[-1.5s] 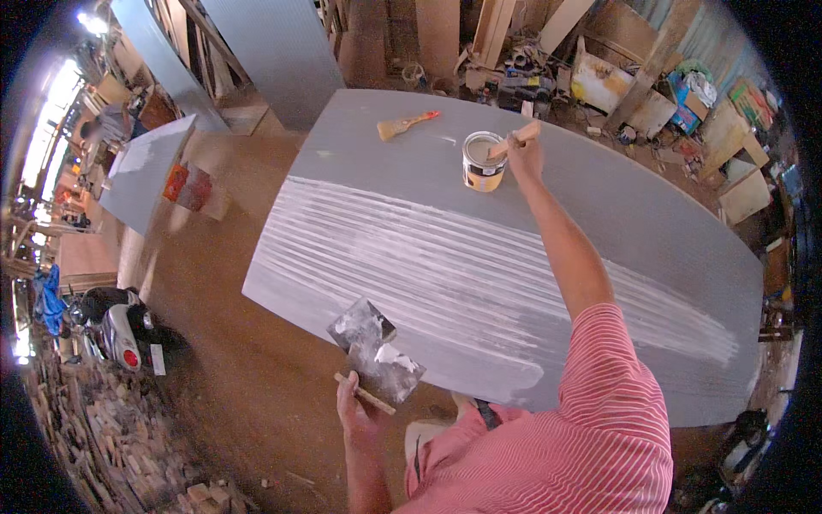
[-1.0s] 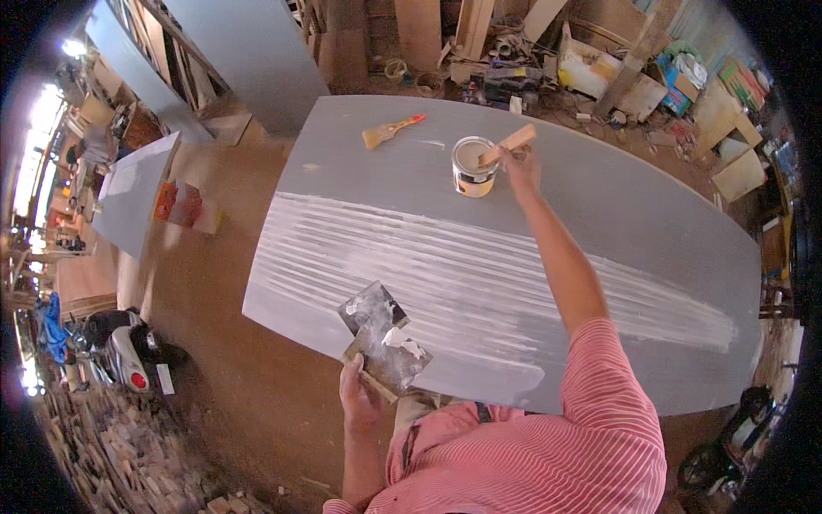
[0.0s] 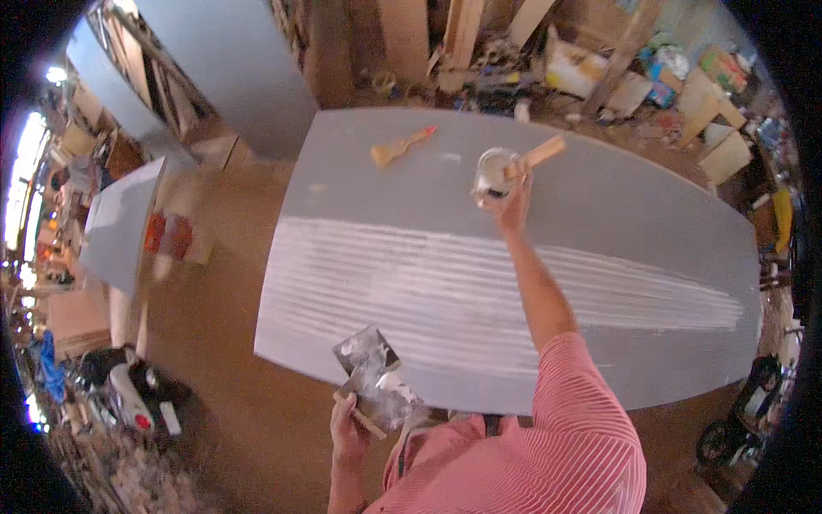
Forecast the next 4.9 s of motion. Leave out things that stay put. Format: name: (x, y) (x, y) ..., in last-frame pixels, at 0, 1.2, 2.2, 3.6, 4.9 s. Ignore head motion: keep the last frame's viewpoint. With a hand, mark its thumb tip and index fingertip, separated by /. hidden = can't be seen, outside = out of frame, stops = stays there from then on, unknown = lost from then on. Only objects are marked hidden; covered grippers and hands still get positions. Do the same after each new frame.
yellow and black putty can: (496, 177) (615, 301) (460, 226) stops
flat wooden stirring stick: (536, 157) (666, 278) (493, 190) (486, 201) (486, 201)
wide metal scraper with wooden grip: (380, 403) (382, 400) (412, 455) (298, 396) (204, 390)
smaller metal scraper: (366, 352) (364, 353) (373, 420) (311, 411) (281, 315)
left hand: (351, 396)/(363, 375) (347, 397)/(361, 385) (376, 464)/(381, 445) (292, 405)/(305, 396) (189, 395)/(204, 384)
right hand: (482, 193)/(521, 160) (605, 309)/(647, 282) (454, 230)/(484, 195) (327, 414)/(309, 401) (282, 320)/(280, 312)

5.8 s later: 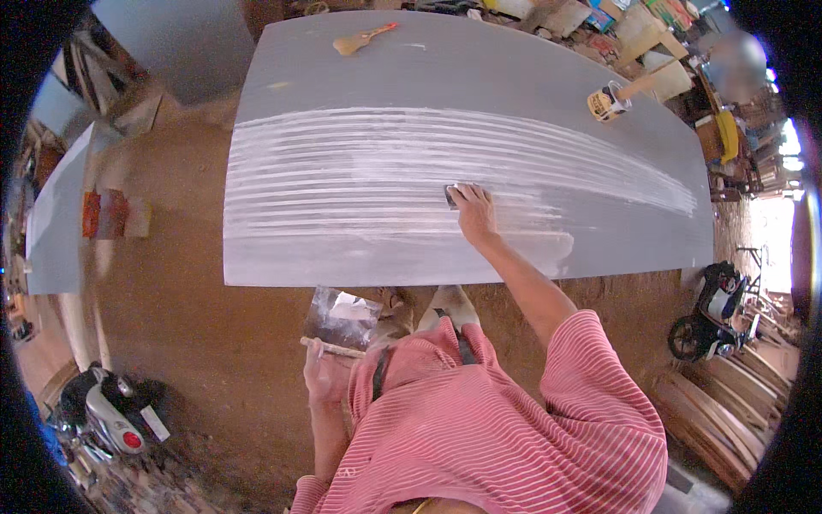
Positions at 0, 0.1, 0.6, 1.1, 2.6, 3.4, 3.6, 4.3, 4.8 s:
wide metal scraper with wooden grip: (342, 321) (340, 323) (336, 325) (336, 321) (345, 308) (337, 243) (336, 239) (250, 308) (252, 311)
smaller metal scraper: (456, 195) (458, 197) (458, 204) (463, 210) (482, 211) (363, 233) (391, 264) (406, 200) (417, 212)
left hand: (313, 340)/(334, 318) (311, 342)/(333, 317) (300, 341)/(324, 319) (302, 335)/(329, 311) (317, 319)/(343, 295) (321, 238)/(334, 227) (325, 234)/(332, 225) (234, 307)/(242, 300) (238, 311)/(246, 305)
right hand: (463, 203)/(453, 188) (465, 205)/(456, 189) (464, 214)/(455, 195) (472, 222)/(462, 199) (492, 238)/(478, 211) (393, 250)/(364, 230) (406, 269)/(387, 257) (415, 213)/(405, 194) (433, 224)/(419, 201)

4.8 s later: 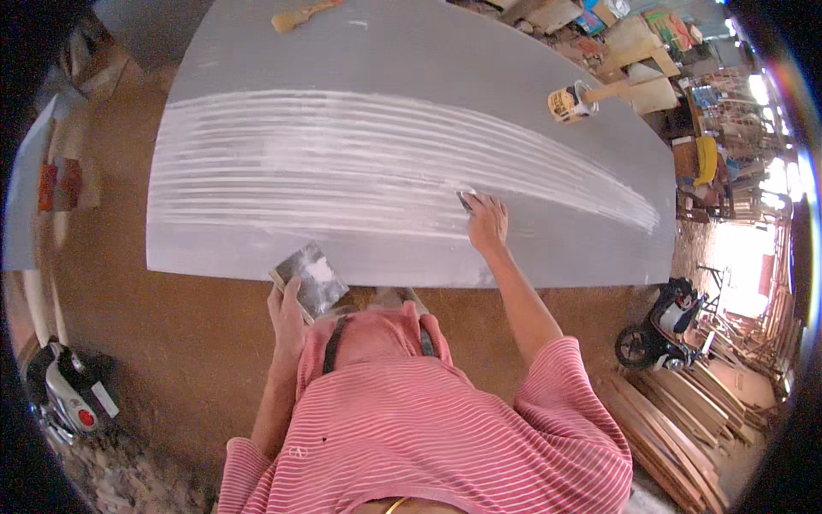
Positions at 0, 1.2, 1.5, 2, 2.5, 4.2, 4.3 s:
wide metal scraper with wooden grip: (310, 279) (324, 276) (323, 283) stops
smaller metal scraper: (466, 202) (457, 207) (467, 211) (475, 205) (444, 213) (442, 184) (439, 184)
left hand: (295, 278)/(299, 271) (309, 273)/(314, 266) (306, 277)/(310, 271) (310, 274)/(314, 268) (312, 278)/(317, 273) (336, 294)/(317, 272) (336, 294)/(316, 272)
right hand: (479, 214)/(470, 193) (464, 223)/(460, 200) (474, 224)/(469, 202) (481, 220)/(475, 197) (454, 227)/(448, 205) (450, 199)/(445, 180) (447, 198)/(441, 179)

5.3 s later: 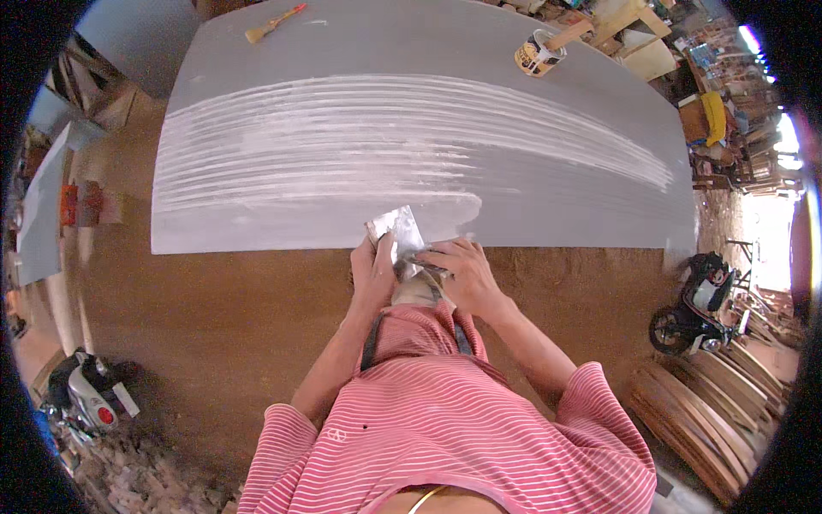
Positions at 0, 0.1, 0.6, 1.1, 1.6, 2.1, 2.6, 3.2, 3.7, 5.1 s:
wide metal scraper with wooden grip: (397, 235) (392, 238) (323, 303) (308, 287) (297, 285) (291, 287) (293, 295) (298, 290) stops
smaller metal scraper: (424, 262) (440, 258) (411, 191) (413, 191) (389, 188) (370, 192) (368, 206) (427, 184) (424, 195) (451, 201)
left hand: (389, 236)/(393, 237) (381, 235)/(386, 234) (310, 299)/(318, 297) (294, 286)/(300, 282) (283, 284)/(290, 280) (276, 286)/(284, 283) (284, 292)/(290, 289) (282, 289)/(289, 286) (282, 291)/(291, 292) (279, 282)/(287, 278)
right hand: (453, 272)/(425, 257) (467, 261)/(444, 248) (420, 204)/(414, 183) (421, 199)/(417, 182) (397, 198)/(392, 181) (378, 201)/(372, 186) (385, 213)/(375, 195) (430, 199)/(424, 182) (433, 208)/(426, 190) (460, 216)/(454, 198)

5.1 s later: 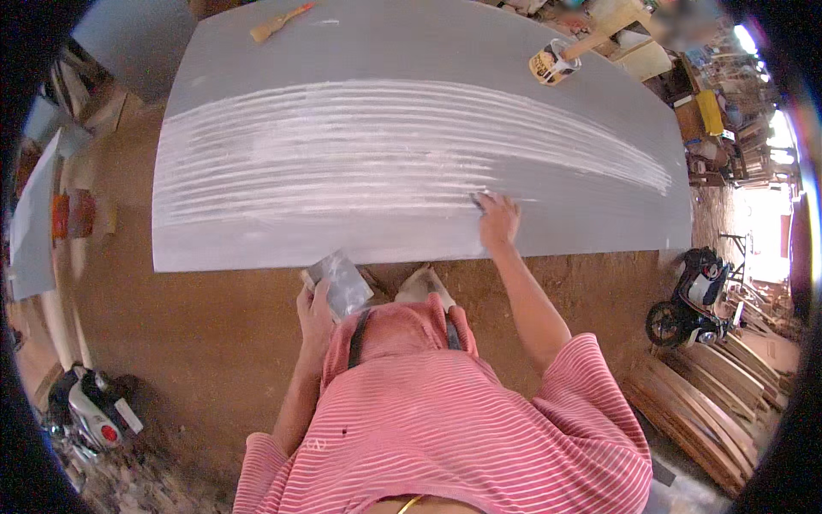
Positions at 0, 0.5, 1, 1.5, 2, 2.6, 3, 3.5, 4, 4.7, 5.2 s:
wide metal scraper with wooden grip: (339, 284) (346, 287) (381, 293) (454, 247) (543, 174) (541, 81) (514, 153) (427, 334) (419, 377) (412, 373) (416, 366)
smaller metal scraper: (479, 200) (461, 193) (448, 179) (514, 205) (570, 171) (563, 92) (548, 77) (384, 323) (383, 375) (373, 370) (376, 364)
left hand: (322, 280)/(328, 277) (331, 288)/(335, 285) (369, 294)/(372, 291) (443, 250)/(440, 241) (538, 170)/(534, 161) (544, 72)/(541, 70) (505, 140)/(502, 147) (412, 342)/(410, 331) (409, 386)/(410, 377) (401, 384)/(403, 373) (407, 377)/(409, 366)
right hand: (488, 214)/(481, 198) (471, 206)/(463, 189) (456, 195)/(451, 181) (524, 226)/(514, 207) (580, 199)/(576, 169) (580, 105)/(568, 90) (552, 84)/(545, 81) (349, 185)/(338, 181) (274, 178)/(251, 185) (303, 170)/(286, 181) (333, 165)/(313, 177)

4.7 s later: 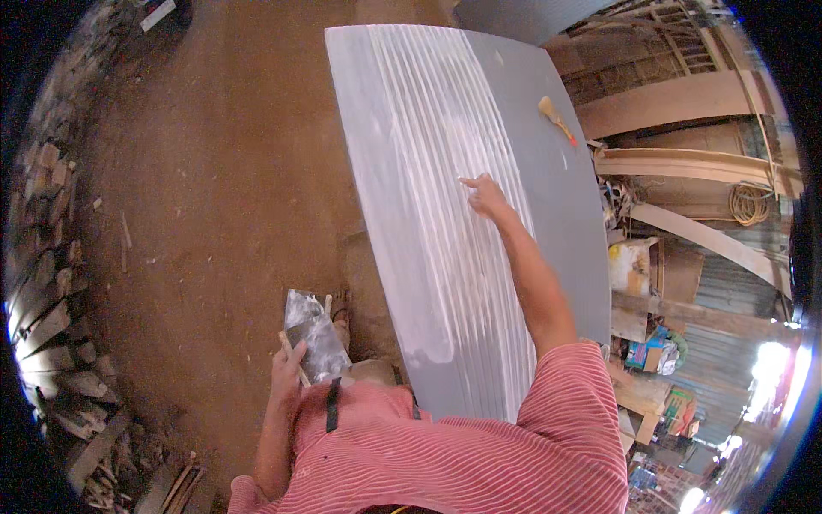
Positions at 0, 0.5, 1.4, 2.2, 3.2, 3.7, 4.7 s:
flat wooden stirring stick: (621, 374) (621, 374) (621, 374) (621, 374) (620, 348) stops
wide metal scraper with wooden grip: (316, 350) (325, 351) (329, 355) (328, 362) (336, 376) (424, 320) (438, 180)
smaller metal scraper: (306, 307) (315, 309) (321, 313) (325, 318) (345, 329) (451, 276) (447, 217)
left hand: (303, 342)/(310, 339) (313, 346)/(320, 343) (324, 356)/(323, 348) (316, 355)/(324, 350) (325, 366)/(331, 365) (423, 296)/(420, 302) (445, 171)/(449, 168)
right hand: (476, 196)/(461, 181) (483, 222)/(468, 206) (491, 254)/(476, 237) (489, 290)/(481, 274) (608, 335)/(611, 337) (466, 301)/(453, 297) (455, 223)/(453, 233)

